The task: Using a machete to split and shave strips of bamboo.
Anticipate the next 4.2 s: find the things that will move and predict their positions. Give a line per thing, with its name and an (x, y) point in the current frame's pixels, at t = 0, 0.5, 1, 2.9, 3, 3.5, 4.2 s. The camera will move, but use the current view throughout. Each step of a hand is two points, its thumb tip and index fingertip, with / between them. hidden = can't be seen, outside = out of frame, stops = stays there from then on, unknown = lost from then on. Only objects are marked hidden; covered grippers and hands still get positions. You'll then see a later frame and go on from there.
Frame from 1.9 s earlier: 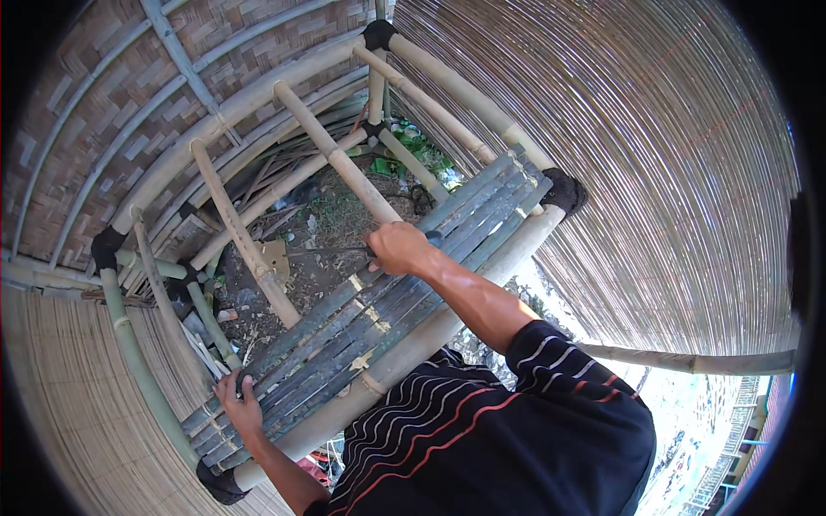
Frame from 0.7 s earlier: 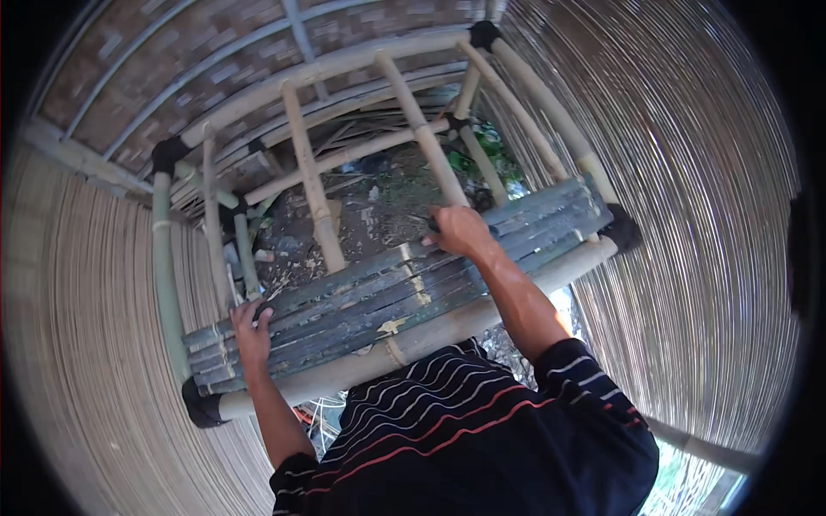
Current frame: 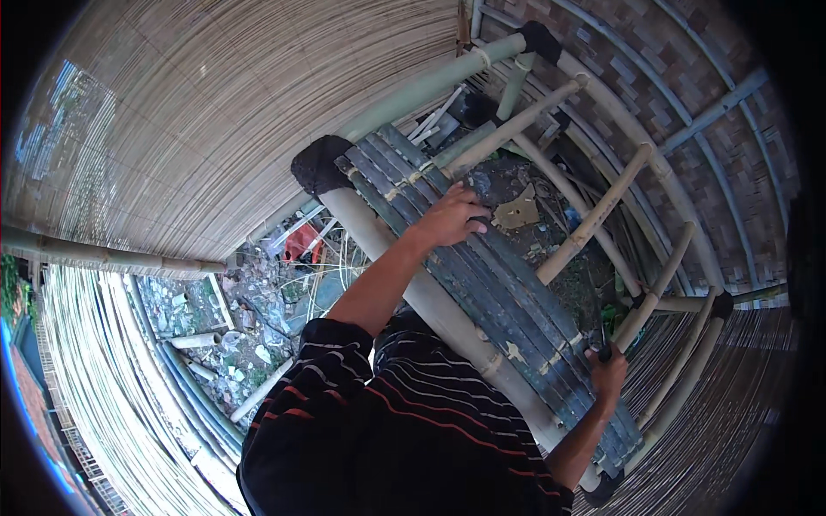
dark green bamboo slat: (532, 284) (532, 293) (532, 297) (554, 315) (553, 313) (554, 310) (550, 307)
right hand: (591, 355)/(609, 342) (590, 358)/(606, 347) (583, 360)/(605, 355) (576, 356)/(589, 361) (576, 356)/(588, 361) stops

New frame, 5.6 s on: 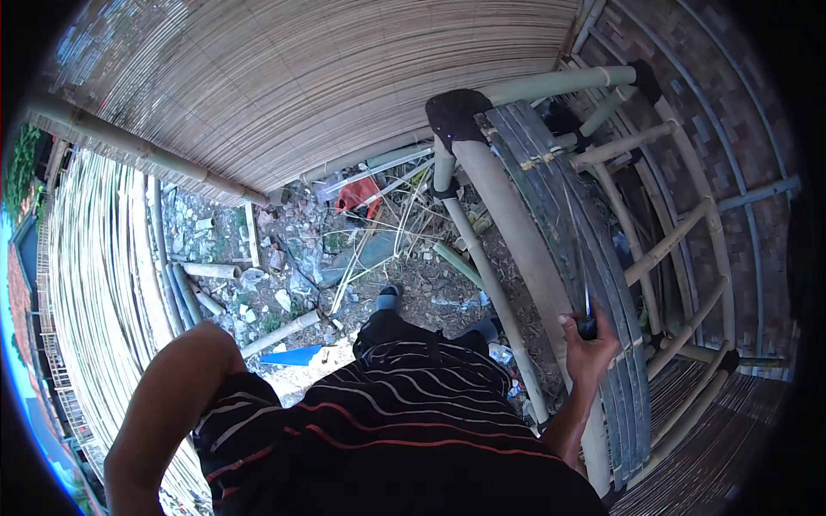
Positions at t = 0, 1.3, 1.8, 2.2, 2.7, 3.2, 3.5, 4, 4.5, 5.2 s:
machete with dark handle: (582, 277) hidden hidden hidden (518, 127) (372, 172) (319, 207) (224, 260) (246, 240) (231, 249)
long bamboo strip with pale inner face: (381, 168) (381, 168) (392, 159) (393, 171) (367, 175) (259, 237) (234, 300) (243, 308) (255, 271) (244, 275)

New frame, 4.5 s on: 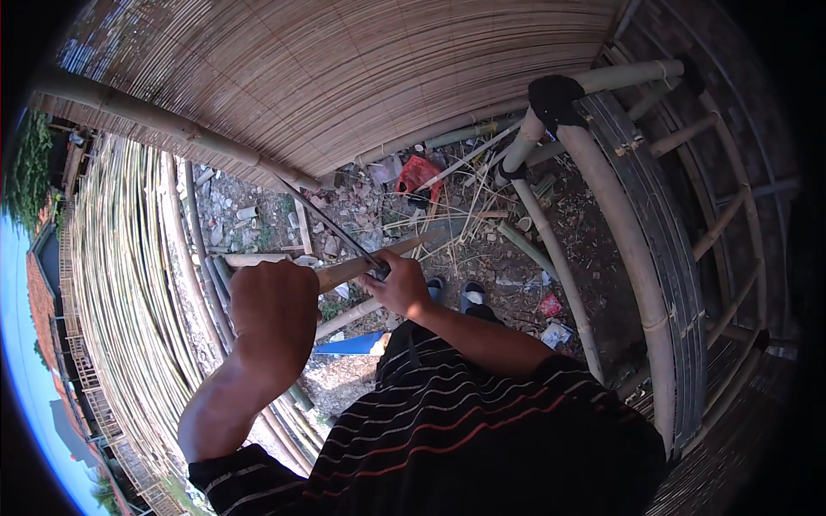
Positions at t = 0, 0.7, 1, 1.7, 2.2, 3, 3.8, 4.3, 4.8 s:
machete with dark handle: (336, 228) (318, 241) (373, 240) (368, 241) (384, 238) (366, 251) (396, 247) (422, 243) (391, 248)
long bamboo strip with pale inner face: (368, 263) (338, 262) (371, 229) (405, 138) (415, 161) (392, 207) (379, 236) (344, 271) (327, 278)
left hand: (297, 306)/(292, 306) (211, 315)/(254, 278) (198, 382)/(242, 318) (245, 318)/(210, 264) (259, 225)/(281, 246) (218, 274)/(242, 290) (231, 254)/(249, 278) (166, 264)/(180, 292) (128, 268)/(139, 292)
right hand: (354, 282)/(367, 262) (360, 272)/(365, 259) (395, 283)/(413, 283) (395, 277)/(407, 279) (400, 271)/(411, 274) (396, 286)/(403, 287) (412, 280)/(419, 278) (430, 269)/(435, 266) (420, 268)/(426, 265)

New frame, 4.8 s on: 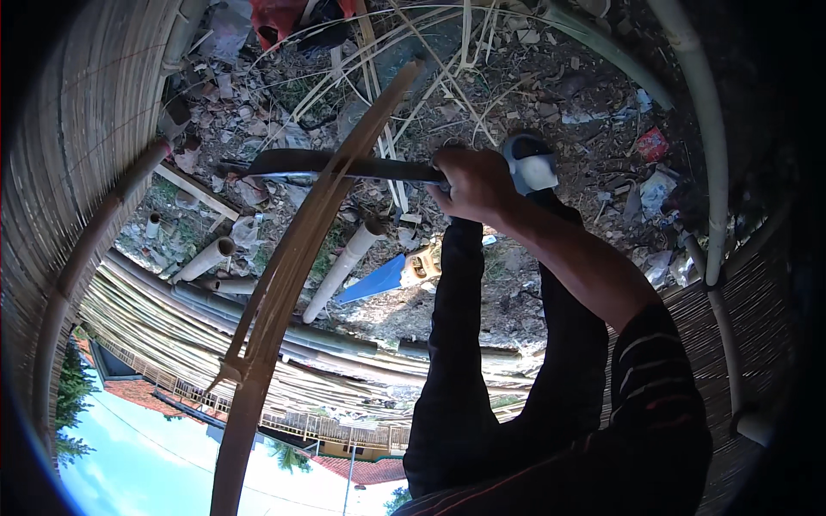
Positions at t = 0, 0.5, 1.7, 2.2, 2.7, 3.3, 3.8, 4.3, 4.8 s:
machete with dark handle: (348, 166) (471, 72) (313, 354) (392, 156) (432, 95) (449, 68) (461, 73) (319, 345) (341, 263)
long bamboo strip with pale inner face: (281, 303) (298, 263) (315, 396) (330, 324) (320, 300) (326, 288) (299, 283) (301, 360) (308, 340)
right hand: (438, 177)/(447, 165) (491, 124)/(501, 119) (440, 383)/(444, 363) (456, 224)/(470, 208) (477, 147)/(488, 139) (483, 125)/(492, 119) (491, 121)/(497, 114) (436, 348)/(439, 334) (435, 276)/(445, 262)

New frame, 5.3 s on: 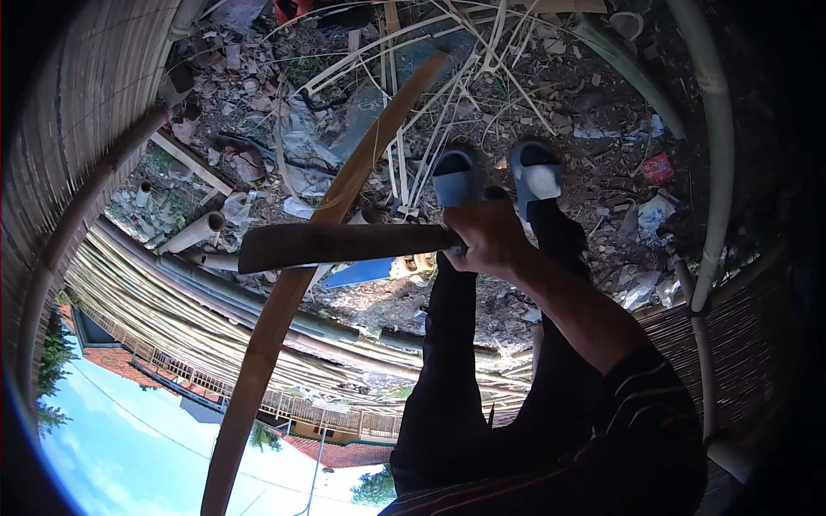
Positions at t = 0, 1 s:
machete with dark handle: (348, 243) (474, 64)
long bamboo strip with pale inner face: (285, 297) (282, 266)
right hand: (450, 227)/(457, 211) (493, 122)/(503, 118)

